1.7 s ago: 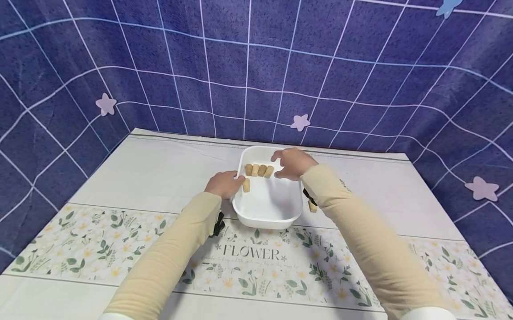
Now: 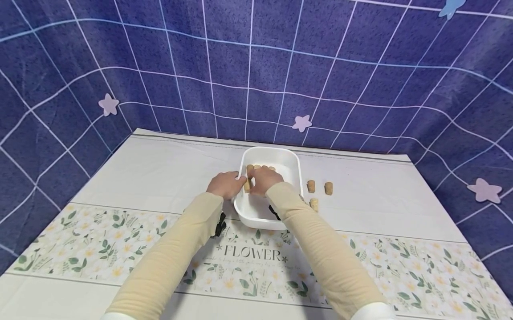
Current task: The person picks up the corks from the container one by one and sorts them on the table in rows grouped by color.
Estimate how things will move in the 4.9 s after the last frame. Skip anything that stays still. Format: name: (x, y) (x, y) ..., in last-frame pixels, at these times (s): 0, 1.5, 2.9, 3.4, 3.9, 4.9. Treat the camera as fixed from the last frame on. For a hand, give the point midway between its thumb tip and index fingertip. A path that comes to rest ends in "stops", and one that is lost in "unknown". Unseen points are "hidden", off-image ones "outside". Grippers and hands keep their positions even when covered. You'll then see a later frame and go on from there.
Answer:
light tan cork: (248, 186) (255, 176) (276, 167) (294, 168) (316, 168) (332, 197)
right hand: (244, 186) (252, 178) (271, 168) (289, 169) (312, 170) (327, 199)

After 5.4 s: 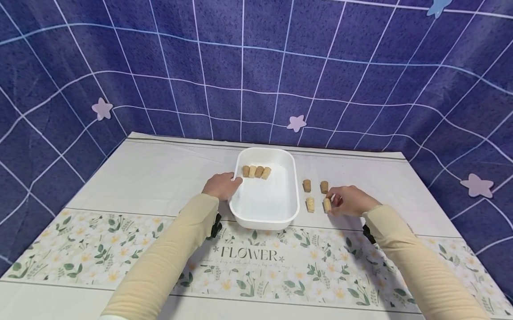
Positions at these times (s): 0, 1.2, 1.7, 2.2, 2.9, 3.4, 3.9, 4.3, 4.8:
right hand: (322, 208) (321, 209) (321, 208) (321, 208) (323, 196) (316, 187) (302, 176) (288, 171) (270, 167)

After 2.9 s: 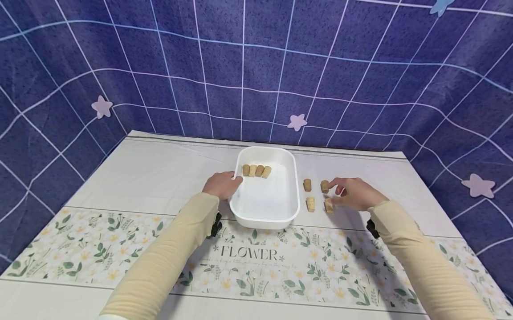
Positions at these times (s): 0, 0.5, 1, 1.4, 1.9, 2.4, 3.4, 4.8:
right hand: (323, 196) (317, 186) (303, 175) (289, 170) (270, 167) (263, 167) (263, 171) (259, 173)

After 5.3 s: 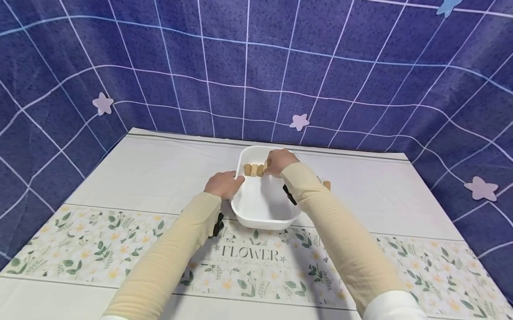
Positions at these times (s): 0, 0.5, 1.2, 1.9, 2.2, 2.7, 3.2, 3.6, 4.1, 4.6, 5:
light tan cork: (265, 166) (272, 163) (290, 166) (312, 171) (322, 176) (334, 184) (346, 196) (349, 205) stops
right hand: (263, 171) (269, 169) (285, 166) (306, 172) (317, 176) (328, 187) (340, 198) (344, 207) stops

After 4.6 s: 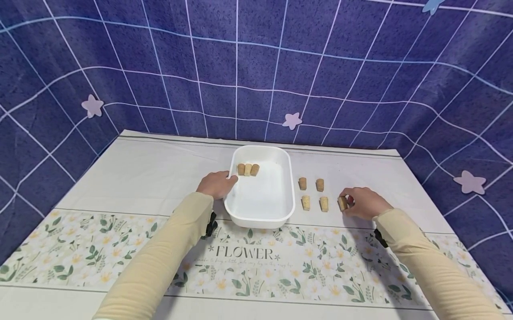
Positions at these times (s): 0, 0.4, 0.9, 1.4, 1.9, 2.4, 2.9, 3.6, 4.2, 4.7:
right hand: (337, 207) (336, 207) (335, 207) (336, 206) (331, 186) (312, 174) (289, 166) (259, 163) (251, 164) (251, 167)

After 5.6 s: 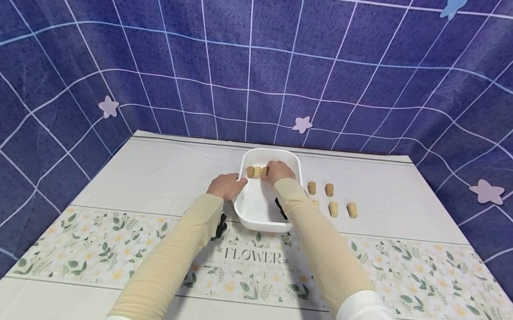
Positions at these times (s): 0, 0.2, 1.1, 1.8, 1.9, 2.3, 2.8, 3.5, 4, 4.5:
dark brown cork: (265, 172) (266, 172) (276, 157) (293, 155) (295, 155) (307, 158) (323, 165) (341, 177) (347, 186) (348, 190)
right hand: (260, 175) (262, 174) (270, 157) (287, 157) (290, 156) (301, 158) (317, 165) (335, 178) (341, 187) (343, 192)

